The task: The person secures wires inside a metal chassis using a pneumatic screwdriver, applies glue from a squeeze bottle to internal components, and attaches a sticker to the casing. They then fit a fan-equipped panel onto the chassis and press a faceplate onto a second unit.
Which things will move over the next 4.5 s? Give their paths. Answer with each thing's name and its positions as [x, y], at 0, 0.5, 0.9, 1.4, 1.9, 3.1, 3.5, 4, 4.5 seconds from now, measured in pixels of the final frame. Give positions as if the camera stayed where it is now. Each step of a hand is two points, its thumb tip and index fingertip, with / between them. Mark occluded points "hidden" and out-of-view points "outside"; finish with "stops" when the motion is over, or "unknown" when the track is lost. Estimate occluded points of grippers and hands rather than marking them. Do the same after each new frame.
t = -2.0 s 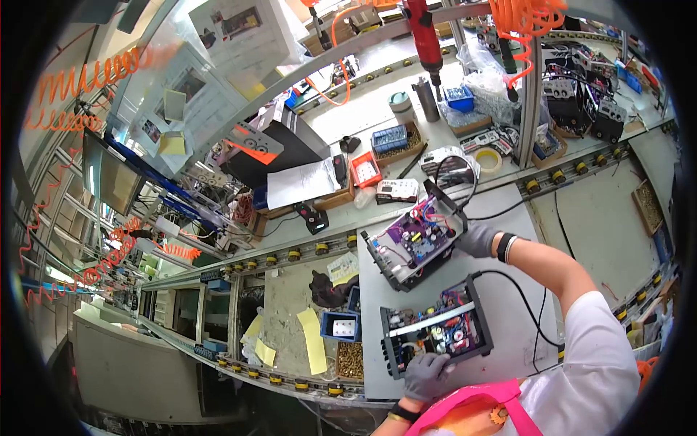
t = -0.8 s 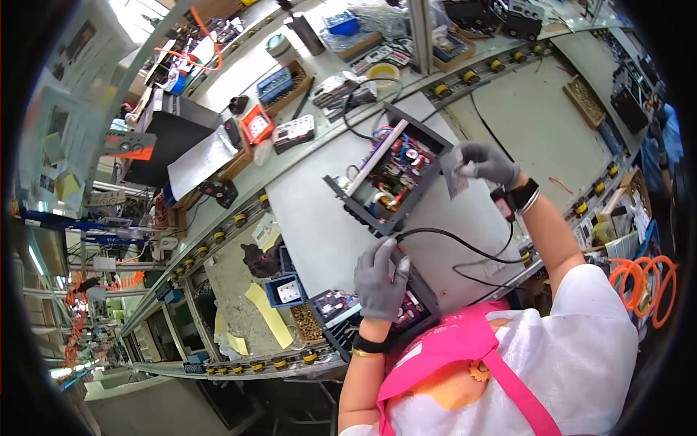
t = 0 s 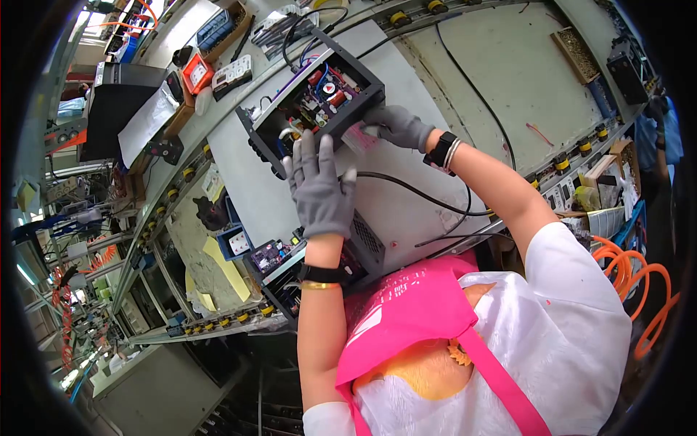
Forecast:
black open welder chassis: [311, 104] [314, 104] [314, 105] [315, 105] [316, 103] [410, 172] stops
rectangular sticker label: [358, 136] [356, 133] [356, 131] [352, 132] [344, 142] stops
left hand: [350, 171]/[325, 135] [350, 166]/[346, 142] [352, 158]/[348, 134] [354, 155]/[347, 128] [353, 157]/[343, 132] [376, 239]/[360, 204] [388, 290]/[380, 257] [435, 309]/[434, 281] [461, 309]/[462, 282]
right hand: [378, 128]/[363, 122] [376, 126]/[363, 118] [374, 125]/[363, 118] [365, 125]/[364, 118] [374, 124]/[372, 119] [588, 285]/[584, 281] [564, 308]/[565, 305] [527, 292]/[521, 291] [535, 294]/[534, 292]

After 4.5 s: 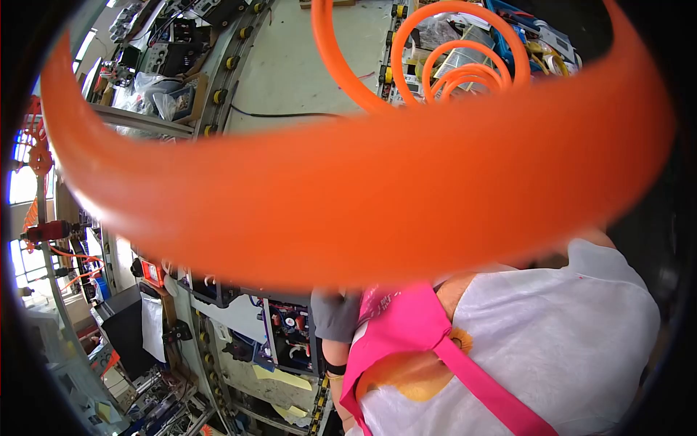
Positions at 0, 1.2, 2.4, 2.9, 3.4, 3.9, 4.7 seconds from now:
long white strip of labels: hidden [471, 199] [466, 172] [467, 170] [463, 170] [456, 170] [473, 113]
left hand: [357, 276]/[342, 257] [467, 200]/[445, 155] [464, 197]/[457, 176] [464, 197]/[455, 170] [454, 195]/[447, 175] [445, 196]/[437, 175] [422, 225]/[405, 191]
right hand: [480, 179]/[479, 179] [487, 159]/[474, 144] [469, 185]/[470, 174] [468, 186]/[470, 165] [464, 183]/[466, 166] [455, 187]/[455, 169] [431, 196]/[428, 171]

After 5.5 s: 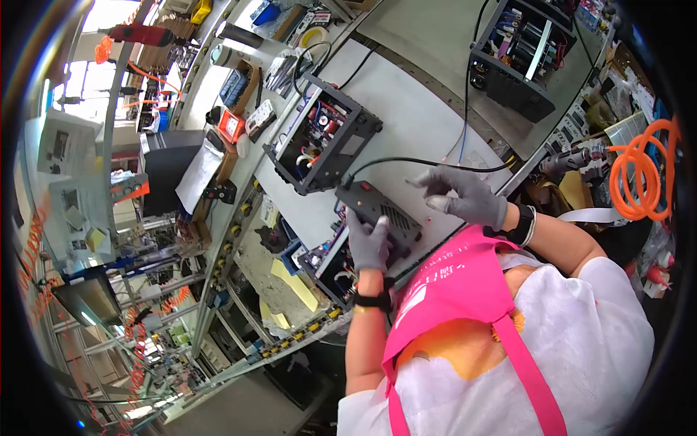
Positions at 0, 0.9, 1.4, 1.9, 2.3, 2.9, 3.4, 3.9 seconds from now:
black open welder chassis: [323, 136] [323, 136] [323, 136] [323, 136] [323, 136] [323, 136] [313, 138] [307, 141]
black open welder chassis: [359, 240] [365, 251] [366, 249] [365, 249] [366, 231] stops
left hand: [383, 220]/[352, 203] [355, 252]/[338, 230] [357, 251]/[341, 229] [359, 250]/[342, 228] [366, 236]/[347, 212] [341, 163]/[331, 150] [357, 105]/[352, 100] [275, 165]/[282, 158]
right hand: [434, 202]/[422, 184] [366, 199]/[366, 195] [368, 198]/[368, 194] [369, 193]/[376, 181] [411, 217]/[407, 208] [370, 95]/[364, 77] [364, 97]/[350, 68] [342, 95]/[336, 88]

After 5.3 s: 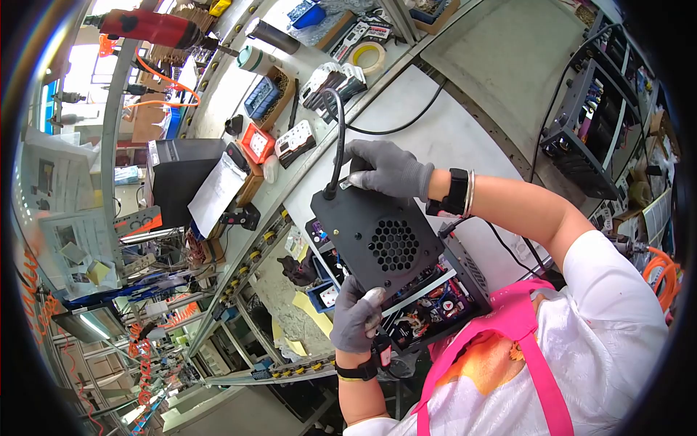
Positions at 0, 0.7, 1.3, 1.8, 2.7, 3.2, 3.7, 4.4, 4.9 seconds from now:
black open welder chassis: [374, 234] [374, 234] [370, 229] [303, 217] [336, 229] [356, 235] [414, 209] stops
black open welder chassis: [430, 303] [430, 303] [430, 303] [430, 303] [453, 321] [467, 331] [459, 334] [498, 263] [497, 260]
left hand: [379, 295]/[370, 282] [380, 295]/[371, 283] [370, 294]/[366, 281] [309, 245]/[309, 244] [297, 228]/[311, 239] [411, 266]/[421, 251] [362, 401]/[364, 380] [342, 266]/[343, 254] [342, 226]/[359, 215]
right hand: [355, 179]/[344, 163] [354, 181]/[346, 164] [352, 172]/[352, 161] [427, 250]/[426, 222] [489, 289]/[466, 285] [524, 306]/[516, 294] [521, 304]/[504, 302] [551, 250]/[561, 221] [545, 259]/[542, 230]

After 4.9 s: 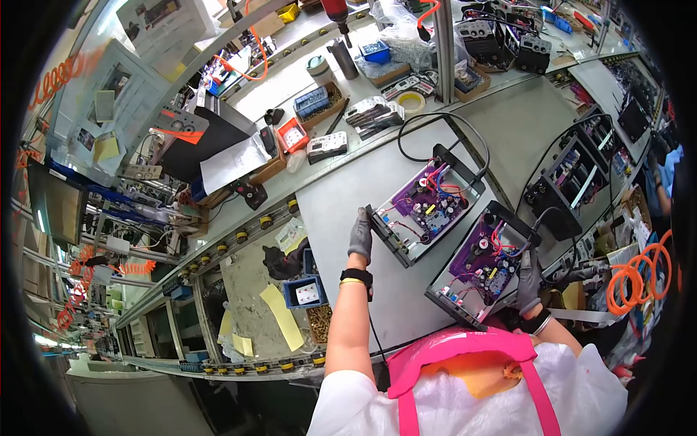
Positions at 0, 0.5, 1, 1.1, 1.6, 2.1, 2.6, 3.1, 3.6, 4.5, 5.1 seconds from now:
black open welder chassis: [426, 205] [393, 260] [387, 274] [386, 272] [372, 251] [371, 248] [371, 249] [369, 244] [377, 252] [367, 253] [371, 248]
black open welder chassis: [484, 265] [460, 233] [447, 234] [447, 234] [430, 217] stops
left hand: [361, 210]/[373, 211] [369, 318]/[385, 311] [412, 335]/[387, 320] [417, 329]/[385, 315] [390, 300]/[367, 293] [393, 315]/[390, 312] [406, 288]/[415, 287] [408, 281]/[416, 275] [407, 287]/[419, 282] [390, 285]/[397, 287] [389, 292]/[397, 291]
right hand: [526, 253]/[522, 239] [469, 192]/[463, 181] [517, 224]/[510, 210] [514, 251]/[510, 233] [465, 250]/[488, 225] [474, 248]/[468, 250] [474, 255]/[478, 250] [473, 264]/[477, 268] [460, 268]/[466, 269] [594, 280]/[596, 274] [602, 287]/[606, 278]

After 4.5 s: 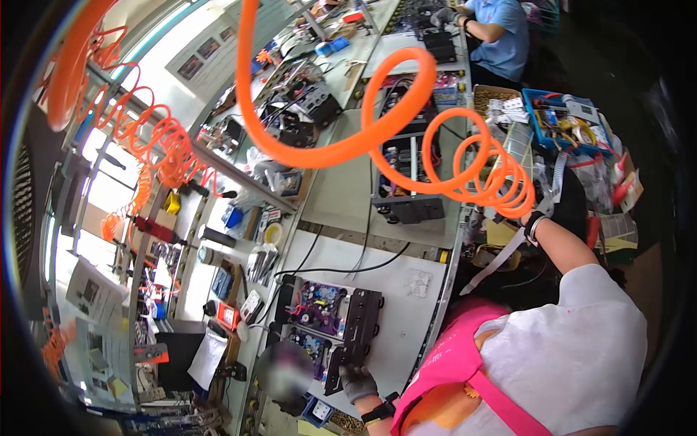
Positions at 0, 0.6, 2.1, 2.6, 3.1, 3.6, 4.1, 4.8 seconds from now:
white and red printed faceplate: hidden hidden [353, 377] [345, 395] [342, 402] [336, 390] [363, 356] [361, 318]
left hand: [337, 368]/[344, 365] [338, 373]/[344, 369] [361, 377]/[370, 367] [355, 394]/[359, 384] outside [356, 400]/[342, 399] [361, 385]/[360, 378] [359, 342]/[359, 337]
right hand: [501, 201]/[499, 195] [508, 198]/[504, 190] [374, 379]/[355, 379] [365, 392]/[345, 396] [358, 343]/[353, 345] [354, 366]/[350, 367] [376, 331]/[371, 326] [366, 292]/[366, 294]

